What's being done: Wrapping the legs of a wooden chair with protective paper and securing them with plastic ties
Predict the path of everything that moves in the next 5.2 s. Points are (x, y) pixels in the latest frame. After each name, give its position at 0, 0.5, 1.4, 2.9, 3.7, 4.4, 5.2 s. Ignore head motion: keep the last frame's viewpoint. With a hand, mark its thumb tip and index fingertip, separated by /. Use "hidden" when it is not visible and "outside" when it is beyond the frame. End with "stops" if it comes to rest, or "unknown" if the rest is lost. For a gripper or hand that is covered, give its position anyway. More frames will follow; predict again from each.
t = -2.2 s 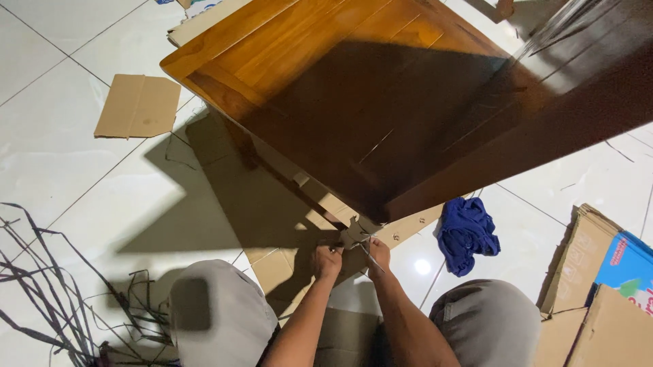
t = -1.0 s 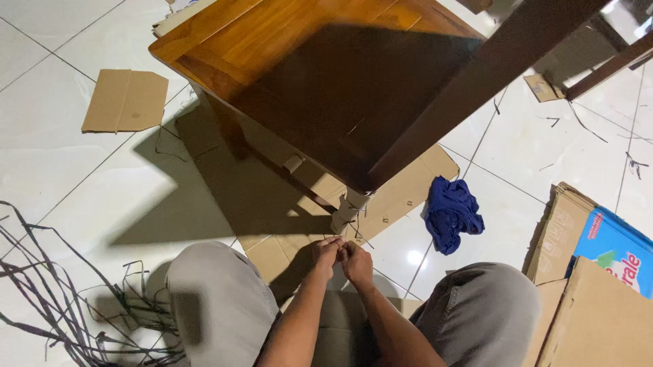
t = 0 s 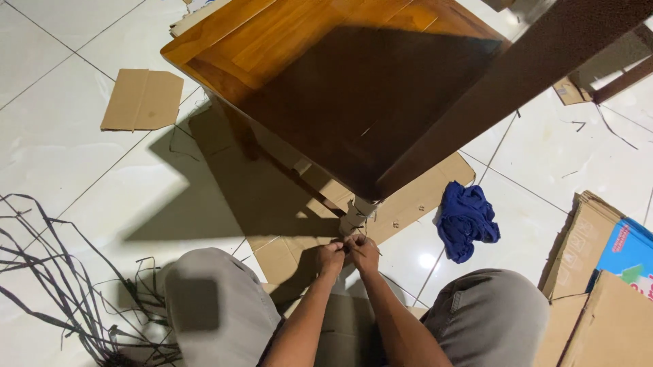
left hand: (342, 253)/(344, 246) (342, 249)/(345, 245) (341, 235)/(341, 239) (342, 239)/(341, 238) (328, 232)/(331, 238) (333, 232)/(332, 232) (332, 236)/(334, 236)
right hand: (345, 239)/(347, 244) (348, 243)/(349, 239) (346, 243)/(348, 242) (349, 242)/(348, 238) (363, 232)/(364, 232) (363, 232)/(360, 236) (362, 236)/(361, 241)

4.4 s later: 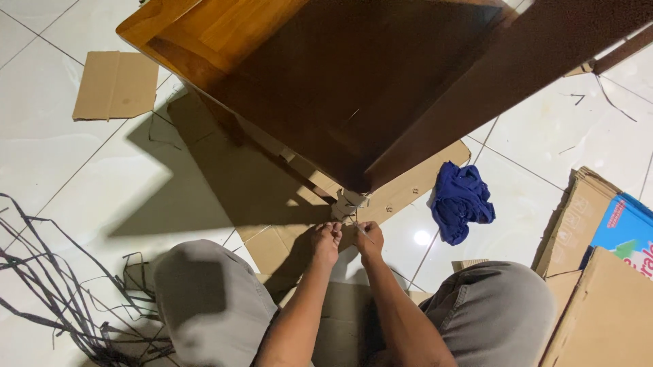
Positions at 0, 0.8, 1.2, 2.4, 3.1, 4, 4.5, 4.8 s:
left hand: (329, 224)/(328, 224) (329, 228)/(331, 228) (324, 224)/(332, 216) (341, 234)/(342, 230) (336, 225)/(334, 220) (344, 219)/(341, 214) (342, 223)/(340, 219) (337, 227)/(337, 222)
right hand: (360, 224)/(358, 228) (360, 228)/(359, 233) (361, 227)/(360, 233) (344, 226)/(342, 226) (341, 224)/(340, 228) (344, 228)/(343, 236) (340, 225)/(341, 231) (340, 223)/(339, 227)

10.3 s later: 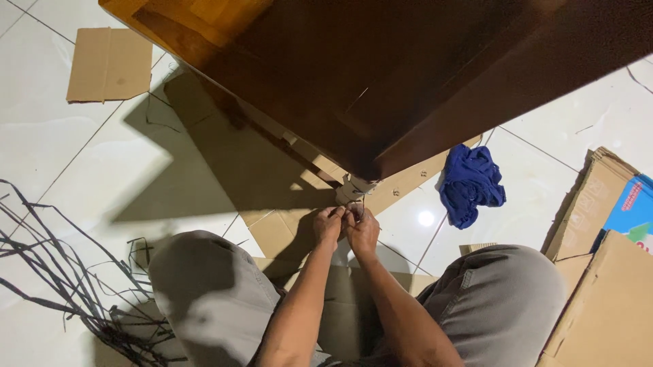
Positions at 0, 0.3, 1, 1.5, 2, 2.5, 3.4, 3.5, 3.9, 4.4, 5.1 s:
black plastic tie: (356, 205) (355, 205) (354, 204) (357, 205) (357, 205) (358, 205) (348, 236) stops
left hand: (343, 207)/(341, 209) (343, 207)/(342, 209) (343, 213)/(343, 208) (339, 211)/(341, 210) (341, 208)/(342, 208) (348, 208)/(347, 206) (320, 198)/(317, 199) (315, 181)/(311, 182) (284, 141)/(271, 136) (220, 101)/(235, 112) (243, 80)/(248, 78)
right hand: (347, 212)/(349, 211) (347, 218)/(347, 212) (346, 215)/(345, 209) (351, 211)/(352, 210) (356, 212)/(358, 212) (352, 215)/(353, 218) (381, 198)/(379, 204) (393, 189)/(389, 192) (354, 198)/(431, 163) (360, 169)/(431, 130) (366, 165)/(407, 141)

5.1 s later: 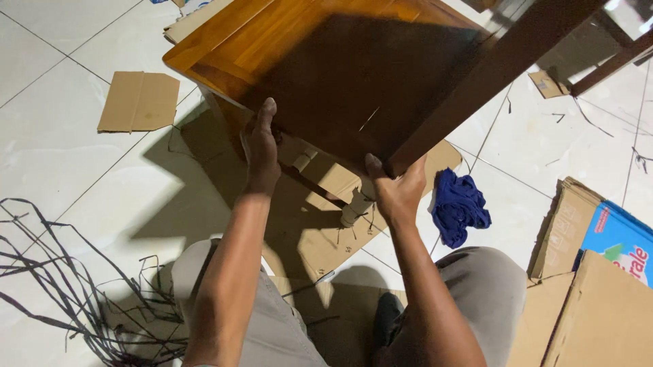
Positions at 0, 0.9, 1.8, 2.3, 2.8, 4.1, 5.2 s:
wooden chair: (352, 69) (340, 69) (337, 71) (313, 70) (294, 75) (305, 89) (305, 89)
curled corrugated cardboard strip: (462, 267) (462, 267) (462, 267) (462, 267) (462, 267) (462, 267) (456, 280)
left hand: (271, 100)/(270, 101) (197, 153)/(206, 166) (198, 157)/(200, 156) (191, 179)/(196, 173) (209, 201)/(204, 203) (366, 254)/(366, 254) (394, 269)/(395, 269)
right hand: (367, 161)/(397, 143) (438, 124)/(442, 120) (406, 157)/(449, 140) (421, 132)/(449, 102) (405, 150)/(419, 114) (363, 269)/(363, 265) (454, 287)/(460, 283)

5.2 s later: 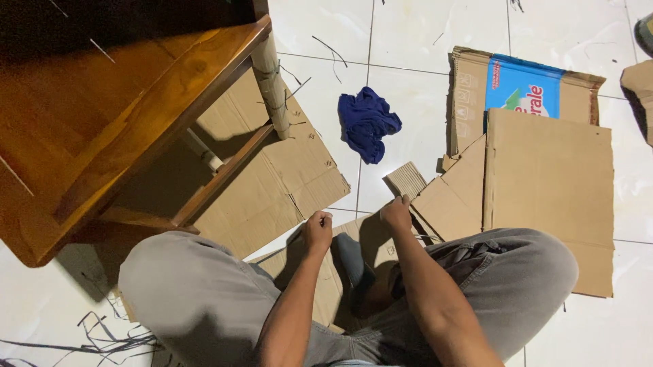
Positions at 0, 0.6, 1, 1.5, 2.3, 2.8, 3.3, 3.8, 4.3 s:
curled corrugated cardboard strip: (410, 194) (376, 181) (337, 181) (258, 188) (119, 248) (129, 230) (135, 225) (143, 222) (145, 229)
left hand: (328, 218)/(331, 218) (342, 189)/(334, 179) (331, 173)/(320, 148) (244, 198)/(236, 186) (102, 252)/(84, 249) (150, 223)/(142, 232) (145, 213)/(132, 220) (163, 221)/(122, 243) (235, 227)/(226, 228)
right hand: (390, 208)/(397, 201) (362, 166)/(368, 156) (350, 161)/(346, 151) (282, 177)/(278, 165) (116, 243)/(115, 233) (107, 232)/(113, 223) (158, 237)/(166, 220) (224, 221)/(236, 210) (274, 222)/(282, 216)

